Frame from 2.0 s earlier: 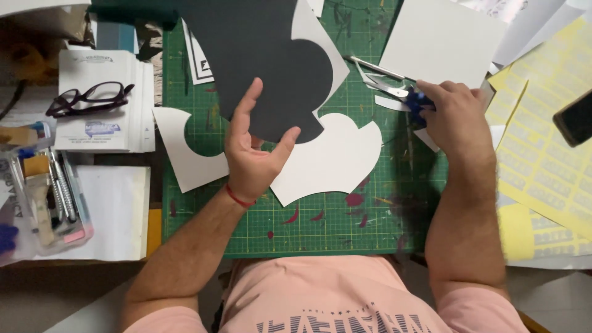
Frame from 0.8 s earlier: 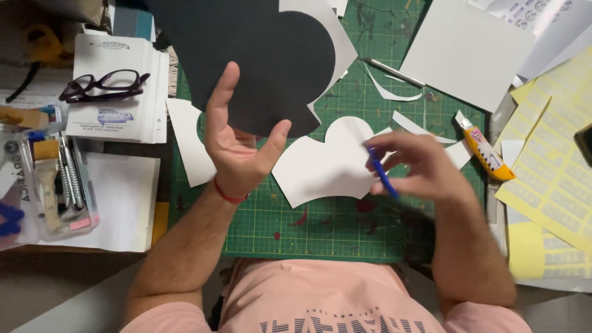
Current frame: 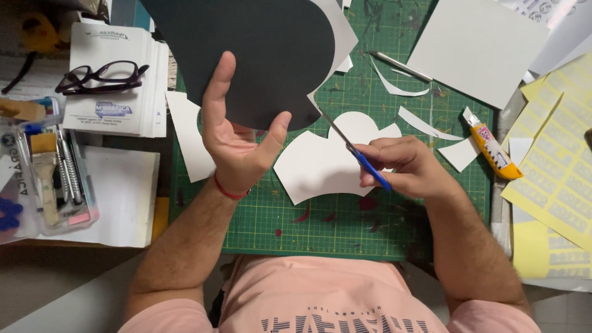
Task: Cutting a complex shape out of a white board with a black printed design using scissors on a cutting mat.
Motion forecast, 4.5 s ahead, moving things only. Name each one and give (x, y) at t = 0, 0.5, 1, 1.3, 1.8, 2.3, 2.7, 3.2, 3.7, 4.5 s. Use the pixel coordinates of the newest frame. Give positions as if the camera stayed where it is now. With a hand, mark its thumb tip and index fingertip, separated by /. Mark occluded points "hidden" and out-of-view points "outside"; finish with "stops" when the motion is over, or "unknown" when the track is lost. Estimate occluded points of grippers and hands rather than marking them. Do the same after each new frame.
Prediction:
white board with black printed shape: (248, 35) (250, 38) (252, 39) (253, 40) (252, 41) (251, 42) (256, 46) (259, 49) (257, 50) (245, 24)
left hand: (285, 116)/(229, 63) (287, 118)/(231, 65) (289, 119)/(233, 65) (289, 120)/(233, 66) (289, 120)/(234, 66) (290, 120)/(232, 66) (294, 124)/(238, 69) (296, 125)/(241, 73) (297, 127)/(241, 76) (299, 134)/(236, 75)

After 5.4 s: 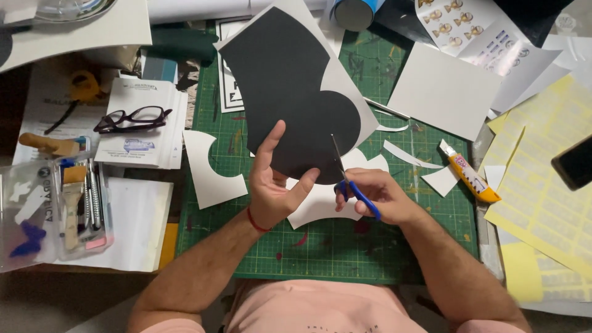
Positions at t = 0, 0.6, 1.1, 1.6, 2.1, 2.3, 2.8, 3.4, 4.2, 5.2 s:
white board with black printed shape: (290, 94) (290, 96) (289, 96) (284, 112) (296, 124) (299, 124) (306, 128) (305, 124) (295, 122) (290, 117)
blue-handled scissors: (347, 182) (350, 180) (352, 179) (358, 174) (373, 169) (378, 167) (381, 158) (380, 152) (375, 151) (372, 150)
left hand: (317, 173)/(281, 123) (313, 173)/(280, 124) (293, 157)/(275, 126) (267, 130)/(234, 106) (276, 139)/(264, 120) (287, 146)/(283, 131) (299, 147)/(297, 128) (297, 145)/(294, 120) (288, 150)/(276, 124) (283, 145)/(267, 120)
right hand: (353, 207)/(331, 185) (354, 205)/(333, 178) (355, 203)/(333, 175) (359, 198)/(336, 181) (377, 193)/(367, 197) (377, 187)/(369, 192) (371, 180)/(360, 179) (363, 178)/(354, 175) (360, 175)/(353, 175) (359, 175)/(353, 171)

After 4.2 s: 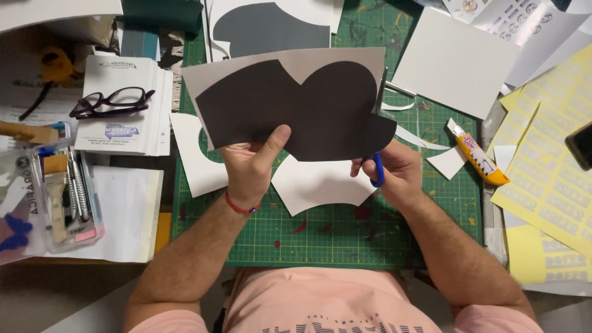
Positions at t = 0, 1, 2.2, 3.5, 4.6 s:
white board with black printed shape: (290, 103) (284, 97) (270, 86) (273, 88) (266, 82)
blue-handled scissors: (379, 134) (375, 132) (368, 135) (369, 138) (363, 138)
left hand: (283, 133)/(269, 106) (278, 128)/(259, 100) (261, 112)/(251, 100) (258, 116)/(247, 104) (242, 112)/(231, 98)
right hand: (362, 160)/(355, 159) (361, 160)/(355, 155) (359, 162)/(355, 137) stops

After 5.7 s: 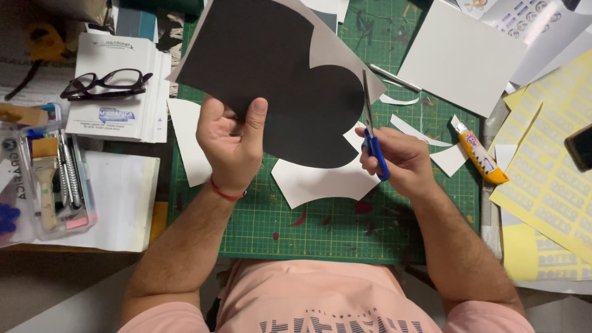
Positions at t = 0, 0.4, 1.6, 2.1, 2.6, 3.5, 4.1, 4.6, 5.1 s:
white board with black printed shape: (278, 74) (272, 73) (260, 73) (260, 75) (276, 82) (293, 90) (304, 93) (305, 94) (308, 97)
left hand: (250, 106)/(244, 100) (248, 93)/(233, 75) (242, 92)/(216, 69) (239, 92)/(212, 66) (254, 98)/(234, 72) (269, 105)/(251, 76) (278, 105)/(264, 77) (280, 106)/(269, 81) (280, 106)/(272, 83)
right hand: (366, 160)/(362, 130) (366, 160)/(362, 128) (369, 166)/(363, 137) (369, 169)/(363, 140) (370, 167)/(361, 138) (367, 164)/(360, 135) (353, 161)/(349, 133) (355, 159)/(352, 135) (356, 157)/(354, 133)

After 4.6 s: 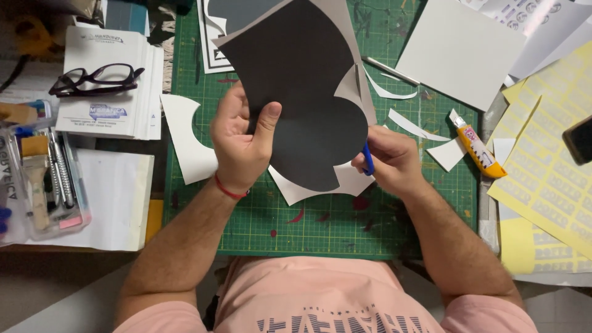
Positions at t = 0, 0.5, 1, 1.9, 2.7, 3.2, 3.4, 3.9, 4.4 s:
white board with black printed shape: (302, 89) (305, 92) (304, 93) (305, 110) (302, 111) (301, 111) stops
left hand: (277, 102)/(265, 76) (277, 101)/(268, 78) (272, 102)/(266, 84) (260, 97)/(264, 109) (258, 95)/(266, 107) stops

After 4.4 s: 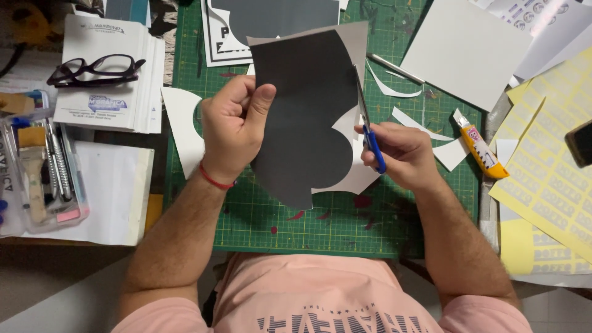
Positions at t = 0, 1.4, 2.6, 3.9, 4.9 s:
white board with black printed shape: (304, 111) (309, 125) (312, 134) (314, 138) (292, 180)
blue-handled scissors: (368, 126) (371, 125) (373, 122) (373, 120) (369, 143)
left hand: (263, 86)/(268, 101) (274, 91)/(273, 108) (282, 97)/(281, 115) (289, 99)/(281, 121) (300, 132)/(295, 146)
right hand: (363, 155)/(362, 124) (365, 156)/(365, 123) (369, 152)/(366, 121) (367, 150)/(366, 119) (381, 167)/(365, 144)

